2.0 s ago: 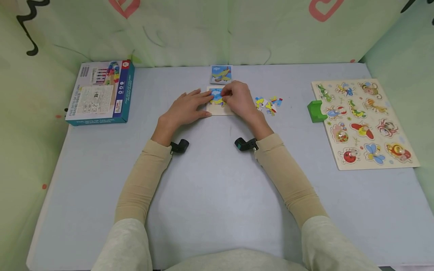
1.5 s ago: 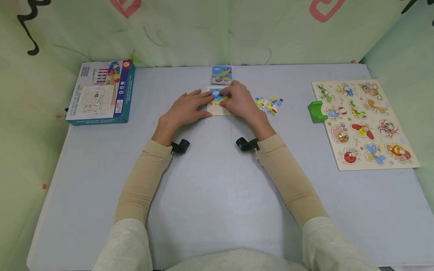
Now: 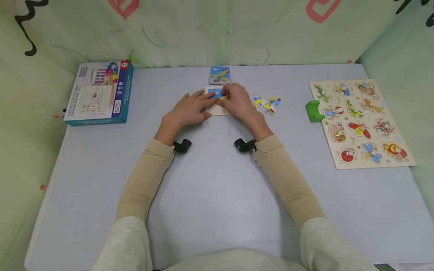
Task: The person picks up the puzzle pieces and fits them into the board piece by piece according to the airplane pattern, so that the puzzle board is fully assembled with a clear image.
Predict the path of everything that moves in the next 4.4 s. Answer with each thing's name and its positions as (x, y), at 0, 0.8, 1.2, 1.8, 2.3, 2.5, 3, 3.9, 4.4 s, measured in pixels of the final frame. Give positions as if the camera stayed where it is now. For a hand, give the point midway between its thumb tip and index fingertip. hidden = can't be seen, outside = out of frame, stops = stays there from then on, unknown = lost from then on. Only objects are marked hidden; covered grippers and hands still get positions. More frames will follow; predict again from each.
blue sky puzzle piece with yellow patch: (275, 102) (275, 99) (276, 100) (273, 95) (248, 95) (238, 98) (228, 98) stops
right hand: (226, 100) (277, 98) (281, 103) (280, 95) (256, 95) (248, 97) (236, 96) stops

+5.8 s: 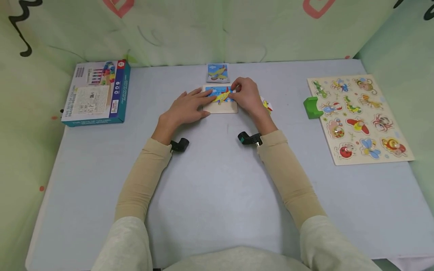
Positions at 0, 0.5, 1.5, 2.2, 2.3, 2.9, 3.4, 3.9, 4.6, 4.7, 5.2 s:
right hand: (236, 93) (241, 92) (267, 102) (262, 106) (260, 108) (257, 110) stops

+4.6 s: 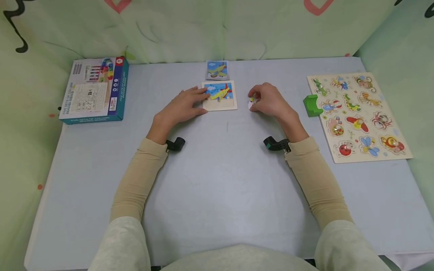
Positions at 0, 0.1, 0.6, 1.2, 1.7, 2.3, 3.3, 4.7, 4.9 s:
white puzzle piece with red airplane nose: (252, 102) (251, 102) (253, 103) (248, 102) (220, 103) (211, 103) stops
right hand: (256, 104) (256, 104) (256, 106) (252, 103) (227, 98) (218, 99) (229, 101) (271, 106) (273, 105)

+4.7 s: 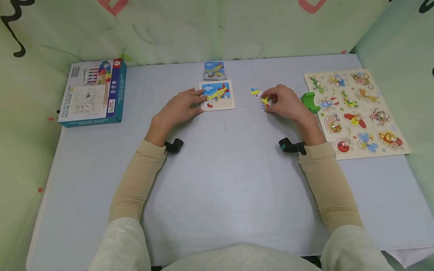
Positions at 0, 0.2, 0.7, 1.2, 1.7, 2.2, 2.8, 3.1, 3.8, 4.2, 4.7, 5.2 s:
yellow, red and white airplane belly puzzle piece: (266, 102) (266, 101) (248, 99) (230, 99) (216, 101) stops
right hand: (269, 105) (271, 103) (257, 97) (240, 96) (226, 99) (227, 100) (226, 102) (226, 102) (239, 95) (259, 92) (260, 94) (257, 95)

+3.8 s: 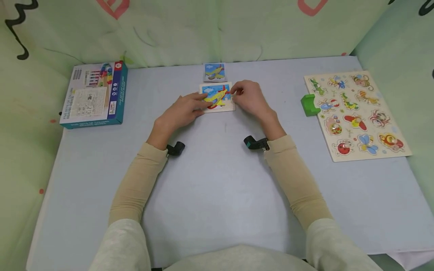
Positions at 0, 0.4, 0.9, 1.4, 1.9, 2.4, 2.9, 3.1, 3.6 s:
blue and white puzzle piece with yellow wingtip: (256, 94) (256, 93) (254, 96) (252, 97) (248, 99) (230, 101) (226, 102) (225, 103) hidden
right hand: (239, 97) (259, 93) (260, 96) (257, 97) (255, 98) (239, 100) (233, 99) (232, 100) unknown

